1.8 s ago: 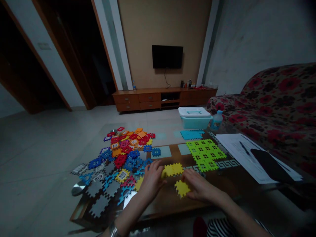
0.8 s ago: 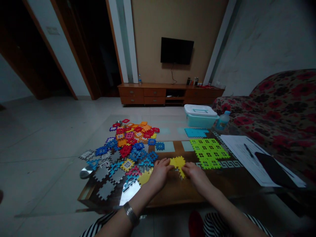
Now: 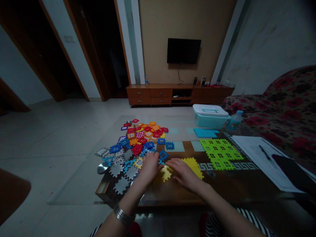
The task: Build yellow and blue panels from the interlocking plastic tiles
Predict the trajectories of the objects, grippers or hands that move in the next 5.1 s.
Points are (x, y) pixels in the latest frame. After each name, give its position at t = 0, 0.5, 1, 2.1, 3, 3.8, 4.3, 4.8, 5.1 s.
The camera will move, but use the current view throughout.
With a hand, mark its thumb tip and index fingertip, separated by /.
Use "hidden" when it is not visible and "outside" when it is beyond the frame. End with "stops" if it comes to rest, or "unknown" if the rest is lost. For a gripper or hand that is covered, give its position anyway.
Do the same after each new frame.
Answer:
yellow interlocking tile panel: (189, 163) (189, 163) (189, 163) (190, 160) (192, 160) (190, 161) (191, 159) (193, 158) (194, 157)
plain yellow square tile: (166, 172) (175, 162) (188, 173) (186, 173) (186, 173) (185, 170) hidden hidden hidden
plain yellow square tile: (162, 171) (166, 170) (171, 169) hidden (179, 172) (177, 167) stops
plain yellow square tile: hidden hidden hidden (157, 169) (157, 169) (159, 170) (176, 180) (179, 180) (179, 180)
left hand: (161, 166)/(160, 159) (156, 174)/(159, 168) (173, 187)/(180, 178) (175, 180)/(180, 173) (177, 177)/(178, 180) (158, 179)/(156, 165) (170, 177)/(173, 173) (175, 186)/(177, 181) (173, 187)/(179, 184)
right hand: (175, 178)/(165, 166) (177, 169)/(174, 160) (190, 180)/(187, 171) (190, 177)/(186, 177) (191, 179)/(185, 176) (188, 174)/(182, 175) stops

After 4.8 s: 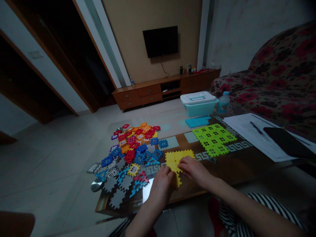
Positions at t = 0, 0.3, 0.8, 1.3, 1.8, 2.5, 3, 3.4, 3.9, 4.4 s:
plain yellow square tile: (176, 179) (176, 178) (180, 185) (175, 178) (176, 178) (175, 178) (173, 178) (175, 177) stops
left hand: (173, 186)/(174, 180) (171, 187)/(177, 183) (174, 199)/(178, 189) (169, 187)/(174, 178) (169, 186)/(175, 179) (167, 184)/(175, 177) (163, 187)/(171, 177) (170, 183)/(175, 179) (174, 192)/(179, 192) (177, 192)/(182, 182)
right hand: (183, 170)/(180, 172) (183, 170)/(180, 172) (183, 170)/(179, 171) (183, 170)/(179, 171) (183, 170)/(179, 171) (183, 170)/(179, 171) (183, 170)/(179, 171) (183, 171)/(179, 172) (184, 171)/(180, 172) (183, 174)/(178, 156)

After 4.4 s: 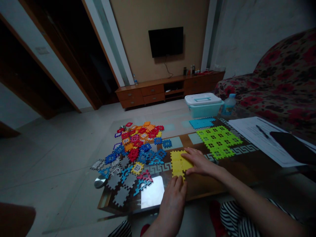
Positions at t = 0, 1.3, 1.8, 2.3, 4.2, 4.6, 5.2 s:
yellow interlocking tile panel: (181, 160) (179, 166) (179, 166) (179, 166) (179, 166) (179, 166) (181, 162)
plain yellow square tile: (159, 134) hidden (165, 138) (190, 177) hidden hidden (191, 180)
plain yellow square tile: hidden hidden hidden hidden (130, 148) (129, 146) (198, 170)
left hand: (180, 192)/(186, 182) (189, 191)/(190, 186) (182, 187)/(185, 184) (178, 188)/(183, 178) unknown

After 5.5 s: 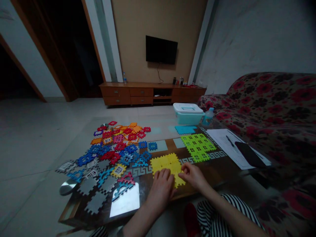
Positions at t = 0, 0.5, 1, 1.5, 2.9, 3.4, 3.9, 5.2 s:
yellow interlocking tile panel: (166, 165) (166, 164) (166, 163) (168, 164) (149, 166) (149, 166) (149, 166) (169, 164)
plain yellow square tile: (180, 179) (180, 179) (181, 177) (181, 177) hidden hidden hidden (181, 168)
plain yellow square tile: hidden hidden hidden hidden hidden hidden (122, 136) (168, 192)
right hand: (181, 174)/(182, 172) (183, 174)/(183, 172) (184, 184)/(181, 172) (182, 182)/(181, 175) (123, 142)/(125, 138) (105, 134)/(107, 136) (129, 133)/(125, 131) (172, 186)/(168, 186)

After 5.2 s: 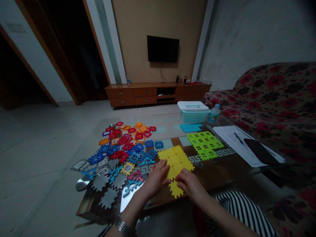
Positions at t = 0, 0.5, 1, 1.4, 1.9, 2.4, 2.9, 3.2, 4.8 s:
yellow interlocking tile panel: (176, 161) (176, 161) (176, 161) (176, 161) (176, 161) (176, 161) (176, 160) (176, 160) (172, 156)
plain yellow square tile: (176, 189) (176, 188) (177, 192) (180, 193) (177, 186) (177, 186) (176, 186) (176, 186) (170, 186)
left hand: (168, 182)/(170, 167) (167, 179)/(170, 167) (166, 178)/(170, 167) (167, 178)/(170, 167) (173, 184)/(171, 167) (173, 187)/(171, 167) stops
right hand: (179, 183)/(176, 183) (182, 198)/(176, 185) (187, 200)/(178, 188) (188, 202)/(178, 187) (182, 194)/(175, 179) (184, 192)/(175, 185) (183, 192)/(176, 187) (182, 190)/(178, 187) (129, 169)/(126, 165)

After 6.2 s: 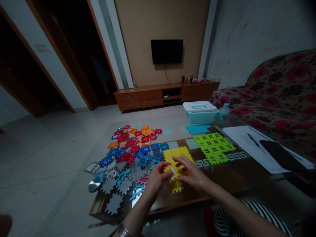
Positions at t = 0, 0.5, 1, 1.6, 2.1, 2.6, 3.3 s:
yellow tile with white window: (171, 172) (178, 184) (180, 187) (185, 185) (187, 181) stops
left hand: (174, 171)/(170, 165) (180, 186)/(176, 175) (181, 192)/(178, 179) (176, 185)/(177, 181) (177, 193)/(181, 187) (176, 194)/(183, 184) (178, 193)/(187, 185)
right hand: (181, 177)/(171, 160) (181, 194)/(171, 175) (184, 193)/(177, 182) (188, 181)/(184, 178) (190, 177)/(186, 175) (189, 175)/(187, 175) (185, 175)/(183, 176)

